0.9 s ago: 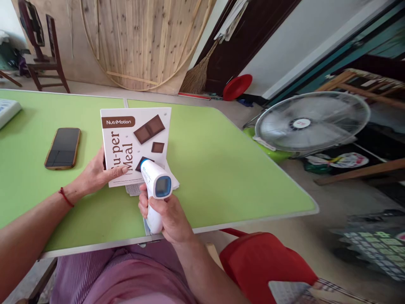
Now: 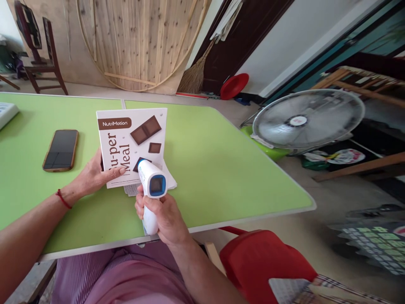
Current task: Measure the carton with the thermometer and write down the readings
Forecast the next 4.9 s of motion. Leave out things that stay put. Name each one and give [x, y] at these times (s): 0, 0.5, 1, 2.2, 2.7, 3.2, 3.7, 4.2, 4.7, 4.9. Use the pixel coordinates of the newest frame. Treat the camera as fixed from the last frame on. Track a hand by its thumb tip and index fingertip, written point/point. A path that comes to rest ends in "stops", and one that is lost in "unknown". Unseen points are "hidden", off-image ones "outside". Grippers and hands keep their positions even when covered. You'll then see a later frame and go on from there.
white NutriMotion carton: [132, 145] [131, 145] [131, 147] [114, 127] [120, 127] stops
white and blue infrared thermometer: [151, 192] [152, 191] [181, 159] [169, 155] stops
black pen: hidden hidden hidden [149, 163] [182, 134] [185, 168] [171, 174] [176, 176] [173, 178] [173, 179]
left hand: [127, 170]/[121, 154] [126, 170]/[121, 155] [126, 170]/[121, 152] [112, 154]/[101, 138] [96, 144]/[71, 119] [134, 186]/[134, 187] [131, 197]/[141, 196] [129, 196]/[134, 198] stops
right hand: [139, 198]/[142, 203] [138, 199]/[142, 205] [181, 169]/[173, 156] [152, 169]/[147, 168] [162, 174]/[167, 141] [175, 174]/[165, 164] [150, 174]/[146, 174] [147, 178]/[149, 178] [144, 179]/[147, 182] [144, 180]/[147, 182]

